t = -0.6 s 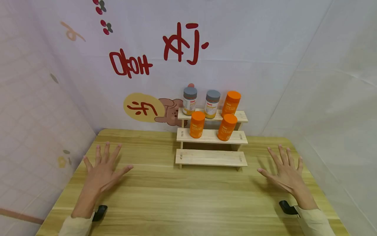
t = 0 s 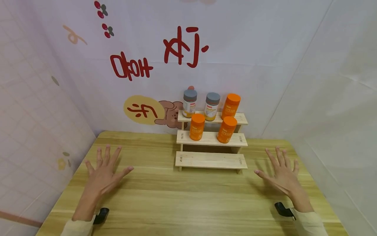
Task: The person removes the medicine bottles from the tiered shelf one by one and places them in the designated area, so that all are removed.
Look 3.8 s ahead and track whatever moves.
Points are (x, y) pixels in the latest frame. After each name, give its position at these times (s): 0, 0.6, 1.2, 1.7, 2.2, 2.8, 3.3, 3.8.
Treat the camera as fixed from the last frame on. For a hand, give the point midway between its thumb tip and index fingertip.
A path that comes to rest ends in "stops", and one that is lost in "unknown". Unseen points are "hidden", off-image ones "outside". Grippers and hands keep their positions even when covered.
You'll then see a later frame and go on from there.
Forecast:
left hand: (122, 158) (127, 155) (135, 150) (141, 146) (144, 138) (150, 127) (161, 119) (167, 112)
right hand: (264, 161) (254, 158) (247, 158) stops

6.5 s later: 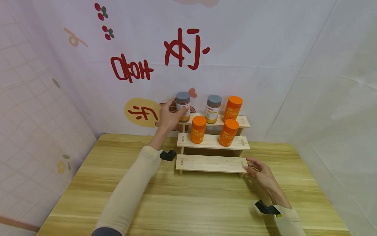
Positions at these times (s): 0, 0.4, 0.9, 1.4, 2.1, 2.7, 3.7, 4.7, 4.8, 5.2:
white bottle with gray cap: (183, 107) (178, 108) (173, 111) (167, 114) (163, 124) (163, 131) (164, 141) stops
left hand: (182, 101) (178, 103) (173, 107) (166, 110) (161, 120) (161, 129) (162, 138) (160, 136) (159, 135) (158, 130)

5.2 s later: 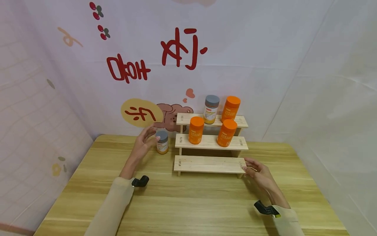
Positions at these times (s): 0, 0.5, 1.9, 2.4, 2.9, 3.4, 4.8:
left hand: (155, 131) (154, 124) (169, 109) (175, 106) (183, 106) (188, 106) (213, 102)

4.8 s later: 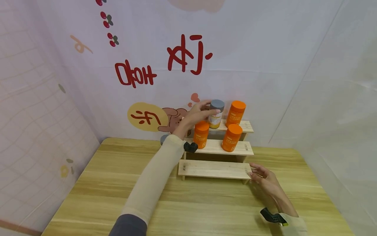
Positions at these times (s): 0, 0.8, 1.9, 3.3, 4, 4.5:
white bottle with gray cap: (216, 114) (209, 112) (189, 112) (158, 119) (147, 130) (149, 138)
left hand: (217, 106) (212, 103) (190, 104) (155, 113) (145, 123) (146, 132)

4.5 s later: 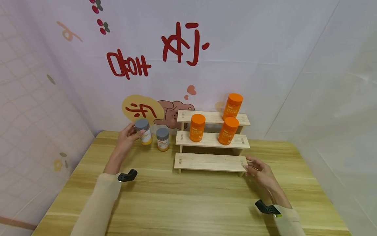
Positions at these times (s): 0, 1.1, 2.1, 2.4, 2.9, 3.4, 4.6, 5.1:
white bottle with gray cap: (144, 132) (145, 140) stops
left hand: (141, 125) (142, 135) (138, 125) (139, 118) (141, 110) (151, 105) (183, 98) (200, 98)

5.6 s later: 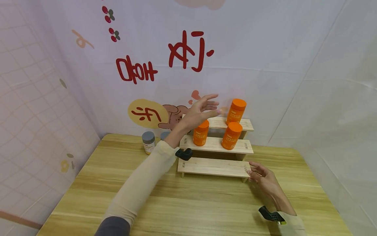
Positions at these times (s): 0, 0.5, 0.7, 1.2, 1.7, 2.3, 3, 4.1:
orange medicine bottle: (236, 112) (236, 112) (236, 112) (236, 112) (236, 113) (236, 111) (228, 107) (207, 100)
left hand: (219, 103) (228, 101) (231, 101) (236, 103) (241, 104) (242, 104) (233, 98) (210, 91)

